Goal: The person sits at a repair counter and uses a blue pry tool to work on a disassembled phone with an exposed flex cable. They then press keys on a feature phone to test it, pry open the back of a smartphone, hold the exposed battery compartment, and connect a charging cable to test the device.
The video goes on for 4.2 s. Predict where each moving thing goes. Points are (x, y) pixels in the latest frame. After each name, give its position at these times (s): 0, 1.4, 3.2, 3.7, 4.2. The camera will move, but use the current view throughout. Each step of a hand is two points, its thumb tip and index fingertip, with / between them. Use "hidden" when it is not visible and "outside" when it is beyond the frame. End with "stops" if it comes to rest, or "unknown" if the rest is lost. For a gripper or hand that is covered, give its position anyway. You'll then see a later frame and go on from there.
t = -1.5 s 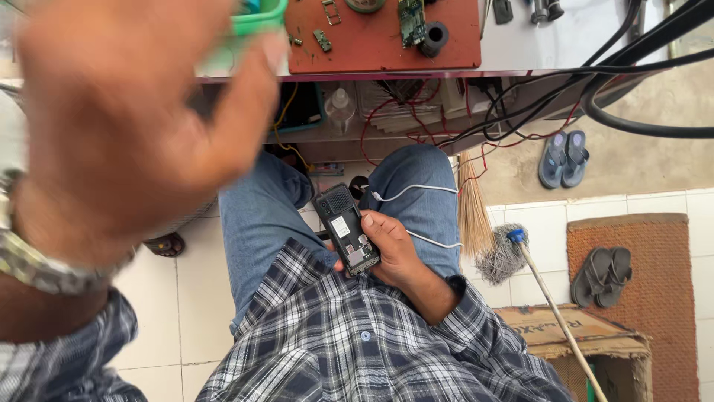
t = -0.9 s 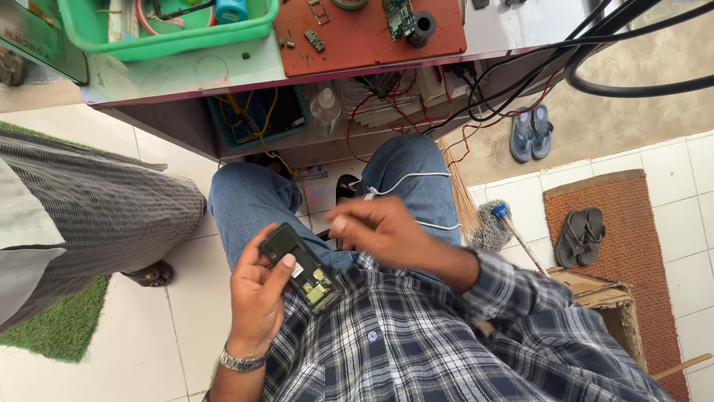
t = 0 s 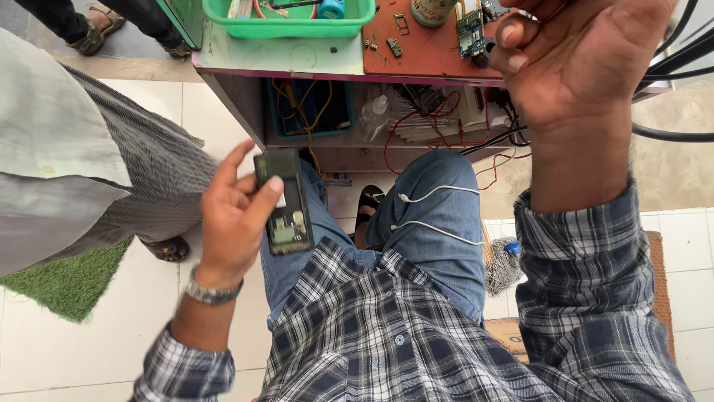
Vivo smartphone with exposed battery: hidden (423, 196) (350, 205) (353, 201) (354, 195)
white charging cable: (440, 188) (440, 188) (440, 188) (440, 188) (480, 179)
left hand: (274, 185)/(252, 144) (399, 110)/(393, 87) (362, 207)/(363, 192) (363, 202)/(365, 187) (367, 198)/(368, 185)
right hand: outside/(549, 0) (457, 240)/(435, 243) unknown

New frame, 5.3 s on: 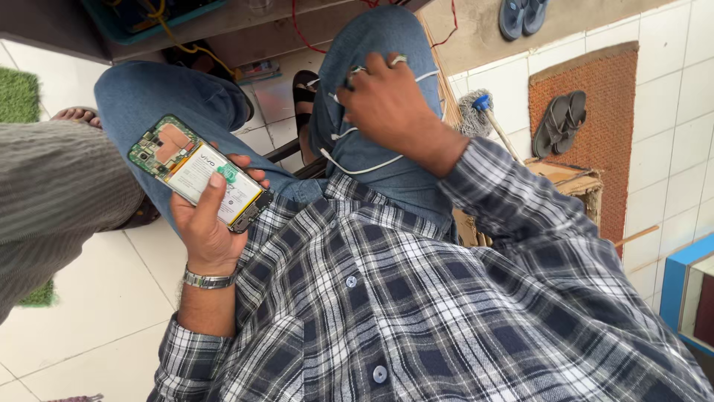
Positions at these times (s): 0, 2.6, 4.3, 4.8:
white charging cable: (385, 164) (412, 156) stops

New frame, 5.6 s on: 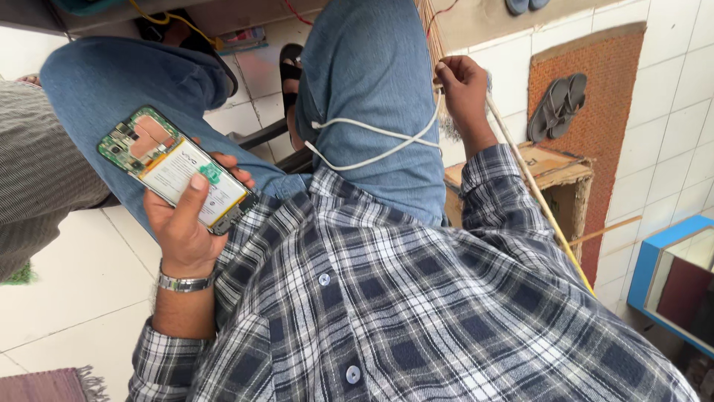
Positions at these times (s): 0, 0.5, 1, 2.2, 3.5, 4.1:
Vivo smartphone with exposed battery: (176, 170) (165, 182) (167, 190) (157, 186) (178, 192) (176, 192)
peach-backed smartphone: hidden hidden hidden (441, 254) (415, 217) (424, 207)
white charging cable: (390, 152) (376, 159) stops
left hand: (200, 176)/(197, 143) (186, 187)/(187, 160) (185, 192)/(183, 159) (173, 189)/(177, 164) (192, 192)/(194, 162) (188, 193)/(189, 161)
right hand: (436, 51)/(436, 56) (424, 252)/(424, 257) (412, 245)/(409, 242) (436, 278)/(460, 223) (467, 205)/(387, 202) (473, 209)/(405, 197)

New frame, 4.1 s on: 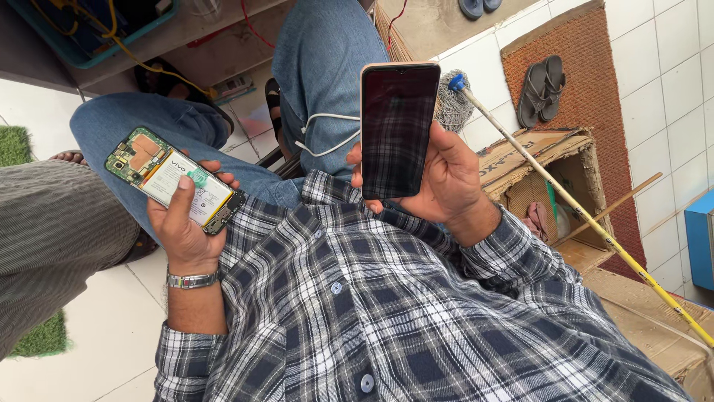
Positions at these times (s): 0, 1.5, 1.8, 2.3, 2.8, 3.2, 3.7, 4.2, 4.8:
Vivo smartphone with exposed battery: (175, 180) (171, 181) (170, 180) (173, 179) (172, 179) (164, 179) (165, 178) (186, 121) outside
left hand: (186, 177)/(184, 152) (180, 179)/(181, 153) (178, 176)/(179, 152) (181, 175)/(183, 151) (182, 176)/(182, 152) (176, 177)/(177, 152) (176, 176)/(177, 151) (214, 119)/(217, 103) outside
right hand: (444, 121)/(376, 124) (415, 195)/(421, 159) (417, 208)/(416, 188) (415, 226)/(414, 174) (428, 217)/(428, 202) (417, 197)/(405, 179) (407, 190)/(414, 187) (425, 46)/(426, 47) outside

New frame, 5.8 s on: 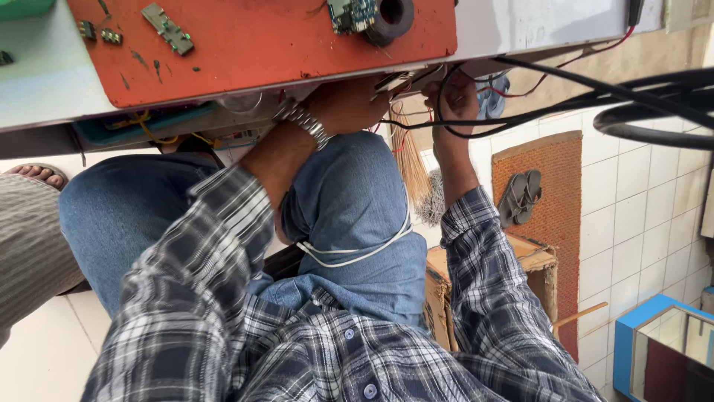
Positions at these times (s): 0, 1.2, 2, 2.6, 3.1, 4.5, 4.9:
Vivo smartphone with exposed battery: (402, 80) (313, 310) (454, 221) (401, 251) (282, 342) outside outside
white charging cable: hidden (456, 210) (459, 135) (534, 281) (496, 292) outside outside
left hand: (394, 95)/(391, 79) (336, 329)/(341, 292) (478, 233)/(486, 211) (419, 270)/(431, 242) (244, 328)/(303, 299) outside outside
right hand: (431, 71)/(440, 67) (489, 197)/(480, 194) (424, 244)/(424, 239) (624, 277)/(636, 266) (485, 319)/(491, 274) outside outside

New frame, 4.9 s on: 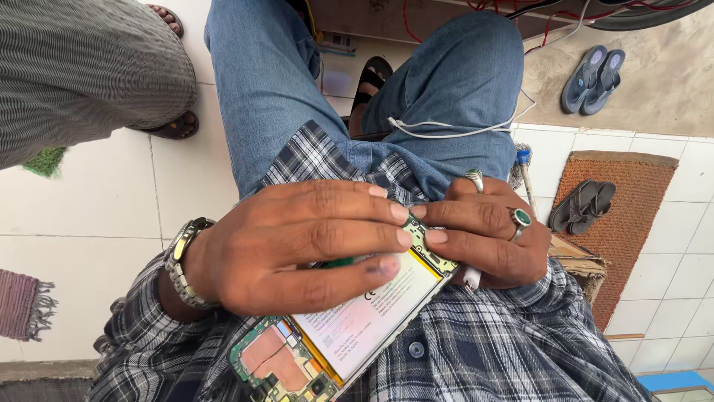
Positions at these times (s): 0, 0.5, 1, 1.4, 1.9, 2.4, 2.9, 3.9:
Vivo smartphone with exposed battery: (344, 313) (261, 273) (224, 164) (237, 153) (252, 148) (312, 143) (358, 125) (409, 114)
white charging cable: (472, 277) (449, 222) (402, 209) (398, 212) (394, 194) (410, 187) (446, 228) (440, 229)
left hand: (371, 286)/(383, 264) (359, 257)/(367, 223) (312, 211)/(320, 178) (306, 204)/(313, 177) (326, 200)/(331, 185) (365, 189)/(375, 170) (395, 188)/(402, 161) (400, 183)/(406, 172)
right hand: (428, 270)/(430, 232) (427, 230)/(427, 204) (403, 221)/(405, 200) (393, 225)/(401, 212) (396, 205)/(397, 200) (412, 182)/(410, 145) (416, 167)/(410, 139) (439, 119)/(429, 112)

